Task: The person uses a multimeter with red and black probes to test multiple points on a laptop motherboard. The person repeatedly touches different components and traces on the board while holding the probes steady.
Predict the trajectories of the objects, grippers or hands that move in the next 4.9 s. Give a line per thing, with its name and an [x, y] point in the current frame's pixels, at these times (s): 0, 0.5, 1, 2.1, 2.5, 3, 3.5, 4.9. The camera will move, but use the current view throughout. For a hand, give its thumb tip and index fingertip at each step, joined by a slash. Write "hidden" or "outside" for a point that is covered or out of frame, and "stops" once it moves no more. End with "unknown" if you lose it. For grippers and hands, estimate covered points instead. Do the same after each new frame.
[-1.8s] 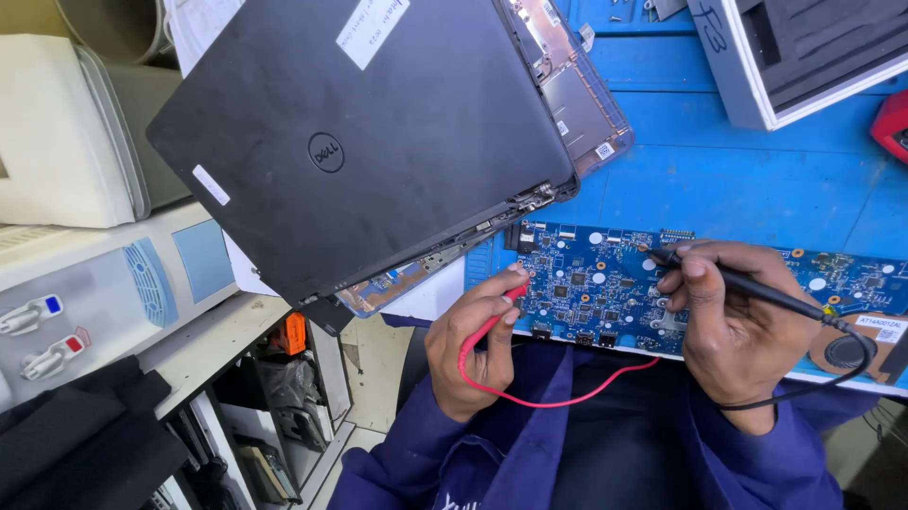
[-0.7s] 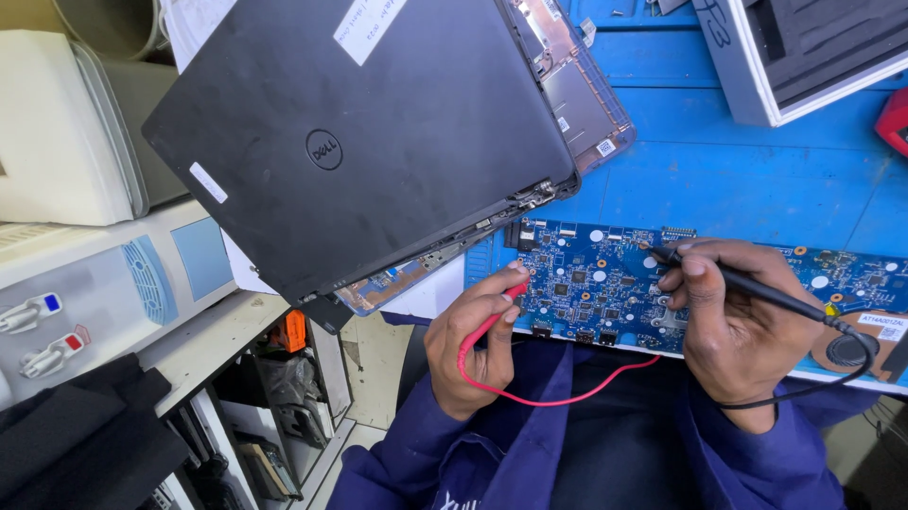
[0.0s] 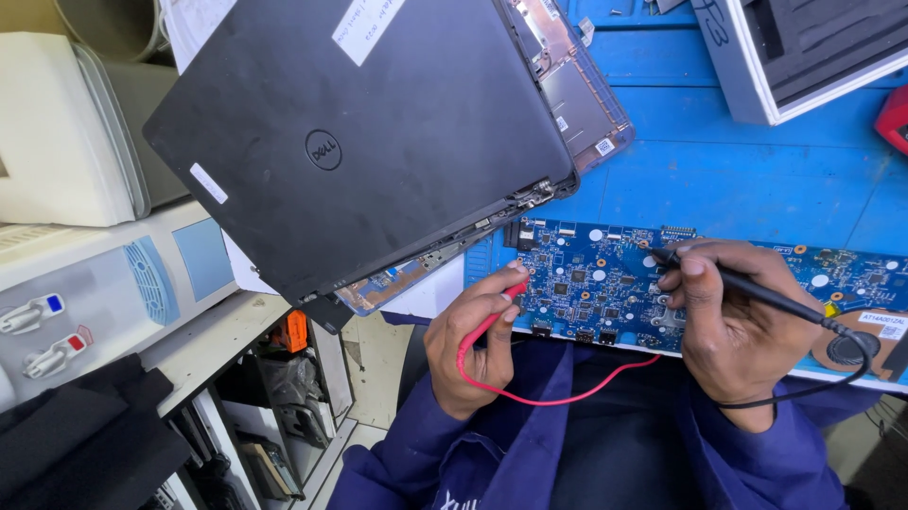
black multimeter probe: [738, 282] [737, 284] [735, 290] [904, 305] [655, 192] [672, 194] [675, 190] [694, 179]
red multimeter probe: [506, 297] [507, 298] [507, 299] [491, 320] [493, 327] [501, 332] [496, 329] [495, 341]
left hand: [511, 307]/[508, 302] [509, 306]/[506, 303] [511, 307]/[508, 303] [508, 315]/[506, 306] [513, 320]/[506, 315] [517, 324]/[510, 319] [513, 321]/[509, 311] [510, 317]/[500, 321]
right hand: [696, 251]/[689, 254] [695, 252]/[687, 254] [689, 255]/[680, 259] [782, 276]/[783, 243] [636, 242]/[640, 226] [645, 235]/[641, 220] [643, 229]/[643, 215] [658, 217]/[657, 210]

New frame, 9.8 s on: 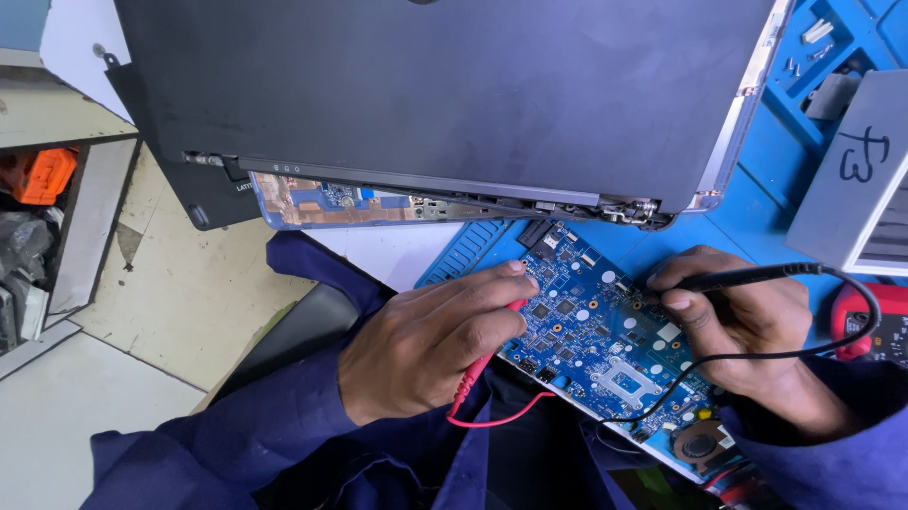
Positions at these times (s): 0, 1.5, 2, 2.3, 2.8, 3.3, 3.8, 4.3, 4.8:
black multimeter probe: [724, 279] [723, 282] [723, 282] [721, 281] [719, 283] [718, 282] [734, 280] outside outside
red multimeter probe: [488, 354] [486, 353] [487, 353] [487, 352] [486, 352] [487, 353] [511, 354] [513, 336] [519, 365]
left hand: [514, 324]/[515, 325] [514, 323]/[512, 325] [516, 323]/[514, 324] [513, 322]/[513, 324] [512, 321]/[513, 325] [516, 321]/[514, 323] [519, 325]/[535, 331] [520, 332]/[531, 337] [517, 372]/[529, 379]
right hand: [674, 295]/[662, 279] [669, 297]/[658, 282] [668, 298]/[657, 282] [665, 297]/[655, 282] [665, 298]/[654, 283] [665, 298]/[653, 284] [683, 303]/[667, 284] outside/[808, 483] outside

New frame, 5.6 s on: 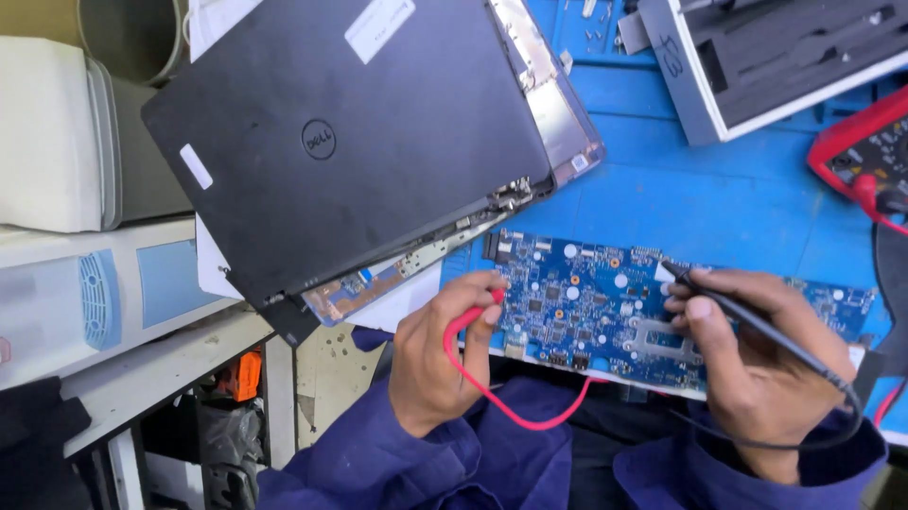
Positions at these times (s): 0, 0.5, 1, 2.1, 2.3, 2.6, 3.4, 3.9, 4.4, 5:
black multimeter probe: [752, 320] [722, 322] [711, 319] [698, 313] [697, 313] [696, 313] [696, 313] [694, 312] [721, 291] [711, 280]
right hand: [696, 291]/[702, 274] [671, 305]/[679, 275] [666, 302]/[666, 272] [652, 294]/[651, 283] [651, 293]/[651, 283] [650, 294]/[653, 283] [650, 294]/[651, 281] [649, 292]/[652, 278] [676, 278]/[667, 268] [675, 269]/[660, 257]

